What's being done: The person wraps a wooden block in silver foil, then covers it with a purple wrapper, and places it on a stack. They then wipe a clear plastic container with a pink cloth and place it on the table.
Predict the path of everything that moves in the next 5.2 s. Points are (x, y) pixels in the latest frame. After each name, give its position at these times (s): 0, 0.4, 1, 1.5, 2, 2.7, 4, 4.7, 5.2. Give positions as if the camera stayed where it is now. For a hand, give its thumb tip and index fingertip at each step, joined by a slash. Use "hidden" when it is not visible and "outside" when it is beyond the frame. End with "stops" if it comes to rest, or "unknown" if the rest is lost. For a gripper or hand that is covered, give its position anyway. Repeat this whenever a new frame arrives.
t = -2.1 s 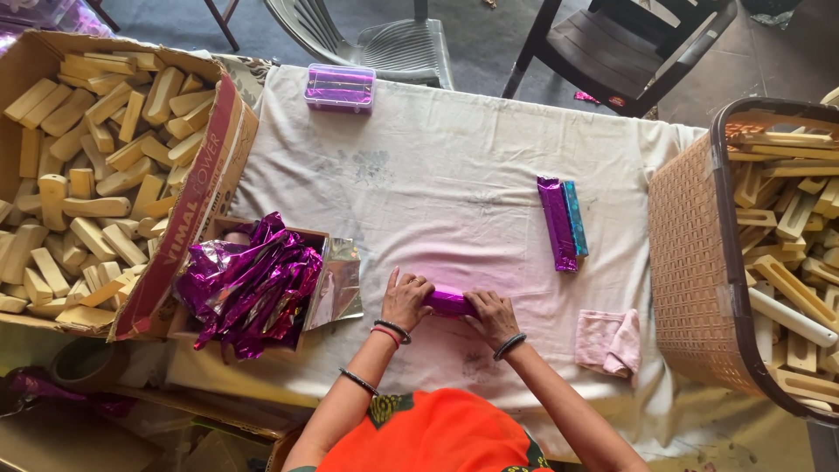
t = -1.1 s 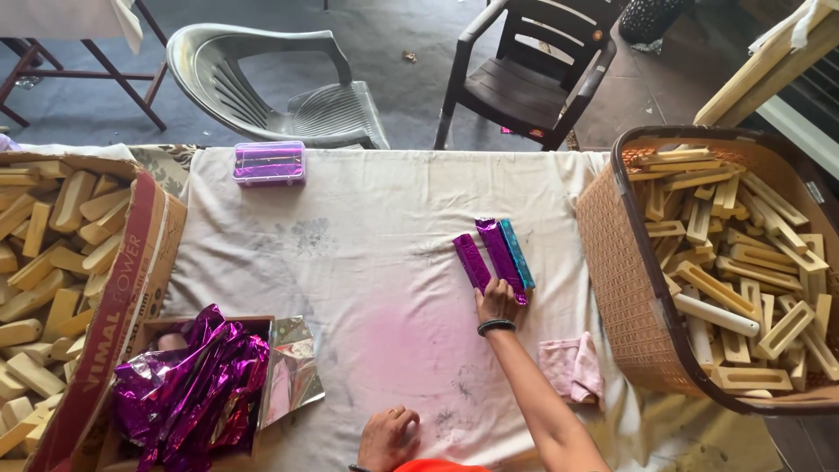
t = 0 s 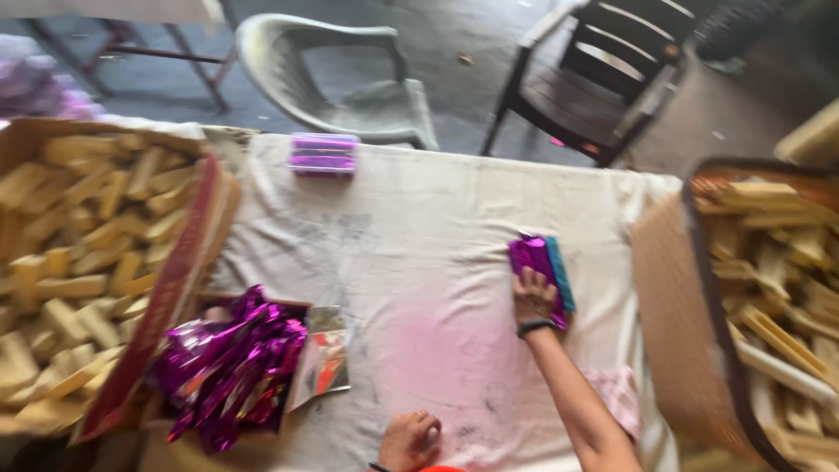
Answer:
pink cloth: (616, 397) (613, 397) (610, 396) (475, 367) (619, 358) (606, 357) hidden hidden hidden
pile of purple foil wrappers: (231, 364) (231, 364) (231, 364) (231, 364) (231, 364) (250, 357) (242, 342) (242, 337) (239, 345)
smooth brown stone: (215, 315) (215, 315) (215, 315) hidden hidden hidden hidden (227, 328) (243, 339)
left hand: (436, 448)/(434, 431) (443, 447)/(442, 433) (431, 447)/(432, 433) (436, 437)/(435, 432) (435, 437)/(433, 430) (224, 321)/(206, 309) (303, 367)/(295, 347) (308, 363)/(297, 353) (190, 368)/(175, 357)
right hand: (521, 285)/(519, 280) (577, 342)/(605, 333) (624, 398)/(625, 388) (475, 377)/(479, 365) (619, 365)/(626, 354) (588, 365)/(605, 348) (236, 318)/(221, 295) (262, 341)/(233, 310) (278, 349)/(246, 325)

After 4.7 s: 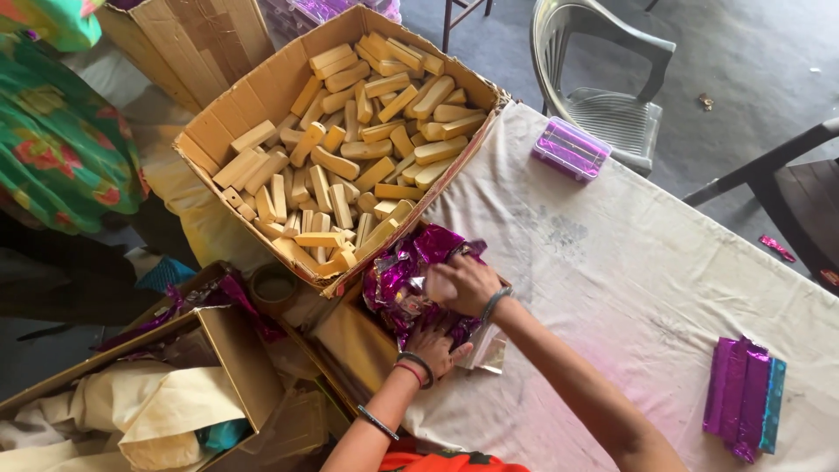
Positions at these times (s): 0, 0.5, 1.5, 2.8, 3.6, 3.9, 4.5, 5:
smooth brown stone: (440, 283) (440, 297) (458, 276) hidden (453, 287) (447, 289) (458, 297) (458, 297)
left hand: (470, 346)/(453, 328) (385, 296)/(378, 280) (430, 309)/(433, 288) (423, 309)/(391, 273) (438, 309)/(428, 274) (433, 310)/(415, 278) (438, 331)/(441, 323) (540, 418)/(542, 398)
right hand: (445, 305)/(434, 266) (446, 318)/(432, 283) (455, 291)/(466, 259) (451, 319)/(446, 312) (445, 308)/(453, 264) (452, 308)/(447, 270) (568, 442)/(574, 435) outside

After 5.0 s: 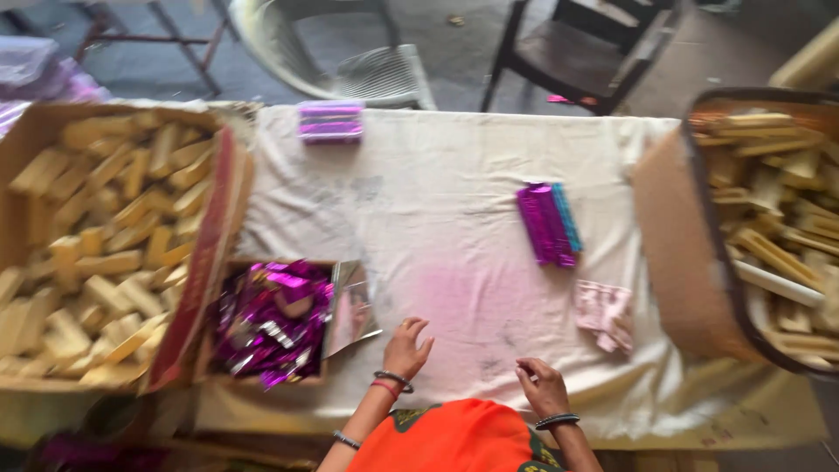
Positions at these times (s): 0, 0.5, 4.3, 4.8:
pink cloth: (604, 315) (602, 290) hidden (531, 274)
empty clear plastic container: hidden hidden (363, 287) (439, 284)
left hand: (431, 338)/(425, 322) (431, 362)/(422, 317) (316, 324)/(299, 294) (431, 315)/(397, 280)
right hand: (515, 366)/(515, 359) (572, 320)/(587, 297) unknown

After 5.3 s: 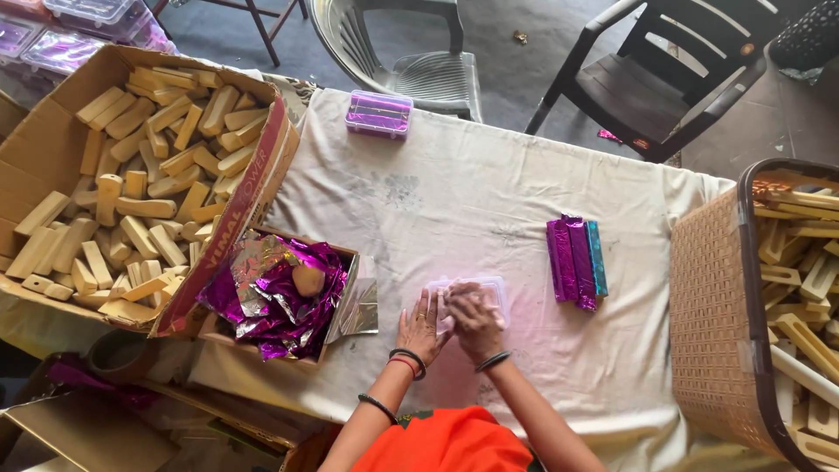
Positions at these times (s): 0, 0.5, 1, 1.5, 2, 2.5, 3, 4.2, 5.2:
pink cloth: (467, 300) (473, 297) (519, 317) (554, 322) (507, 331) (506, 362) (473, 322) (509, 310) (485, 306)
empty clear plastic container: (467, 304) (470, 306) (472, 306) (477, 342) (471, 342) (475, 341) (481, 343) (478, 318) (481, 321)
left hand: (450, 331)/(434, 289) (453, 338)/(434, 291) (453, 310)/(437, 280) (422, 330)/(449, 309) (456, 374)/(442, 307) (454, 369)/(441, 305) (457, 364)/(440, 312) (458, 353)/(442, 284) (456, 353)/(446, 287)
right hand: (458, 310)/(450, 299) (462, 304)/(454, 295) (515, 316)/(518, 302) (574, 319)/(576, 304) (494, 349)/(486, 325) (487, 380)/(477, 366) (456, 337)/(449, 324) (486, 321)/(488, 294) (462, 317)/(454, 299)

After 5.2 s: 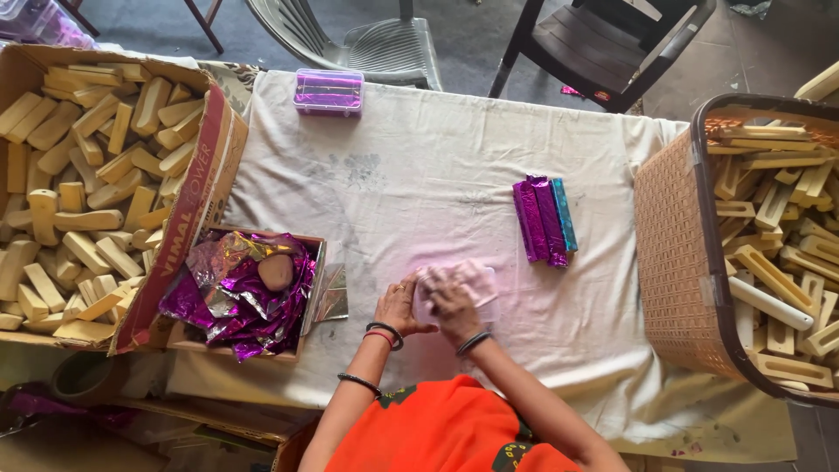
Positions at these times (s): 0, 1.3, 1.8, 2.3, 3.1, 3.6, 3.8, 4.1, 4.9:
pink cloth: (459, 283) (597, 320) (597, 320) (580, 313) (506, 235) (462, 246) (480, 240) (447, 274) (476, 273)
empty clear plastic container: (458, 298) (450, 289) (460, 289) (468, 272) (467, 265) (462, 271) (463, 266) (456, 268) (443, 265)
left hand: (436, 332)/(419, 268) (434, 318)/(413, 275) (419, 280)/(399, 248) (433, 244)/(448, 253) (446, 257)/(463, 254) (442, 262)/(456, 261) (440, 265)/(453, 259) (423, 258)/(433, 246) (416, 251)/(420, 233)
right hand: (438, 297)/(428, 279) (472, 327)/(476, 269) (503, 259)/(496, 266) (567, 282)/(601, 274) (491, 246)/(489, 224) (455, 259)/(452, 239) (477, 248)/(473, 236) (447, 286)/(446, 275) (481, 282)/(477, 267)

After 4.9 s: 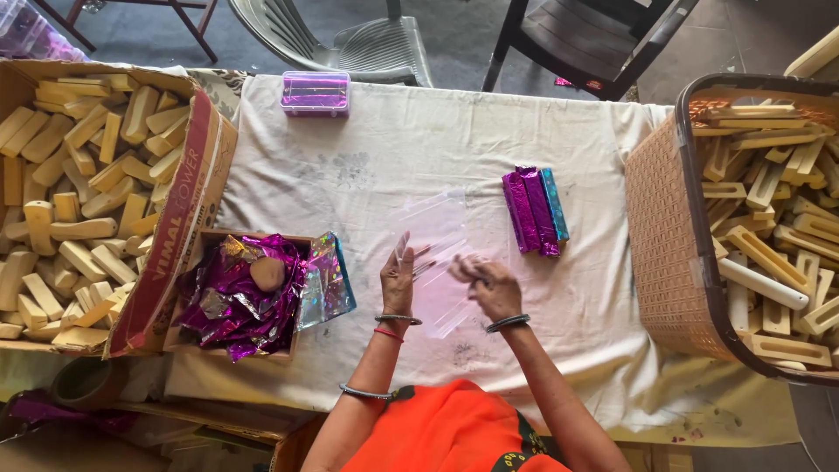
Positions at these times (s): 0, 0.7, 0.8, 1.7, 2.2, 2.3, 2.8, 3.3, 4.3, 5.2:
pink cloth: (468, 269) (472, 256) (461, 269) (461, 277) (441, 286) (431, 314) (498, 279) (500, 257) (518, 258) (479, 262)
empty clear plastic container: (435, 262) (458, 254) (457, 248) (468, 254) (454, 242) (438, 240) (426, 265) (446, 276) (447, 270) (430, 274)
left hand: (408, 249)/(411, 231) (439, 251)/(446, 237) (438, 249)/(447, 235) (445, 239)/(453, 233) (434, 246)/(442, 232) (416, 243)/(425, 229) (373, 254)/(395, 249) (399, 248)/(418, 256) (404, 267)/(419, 268) (422, 286)/(419, 278)
right hand: (475, 277)/(470, 263) (468, 264)/(467, 258) (461, 273)/(464, 266) (471, 276)/(461, 268) (430, 303)/(430, 298) (418, 313)/(418, 312) (506, 261)/(498, 248) (506, 262)/(487, 254) (515, 262)/(514, 248) (470, 273)/(463, 254)

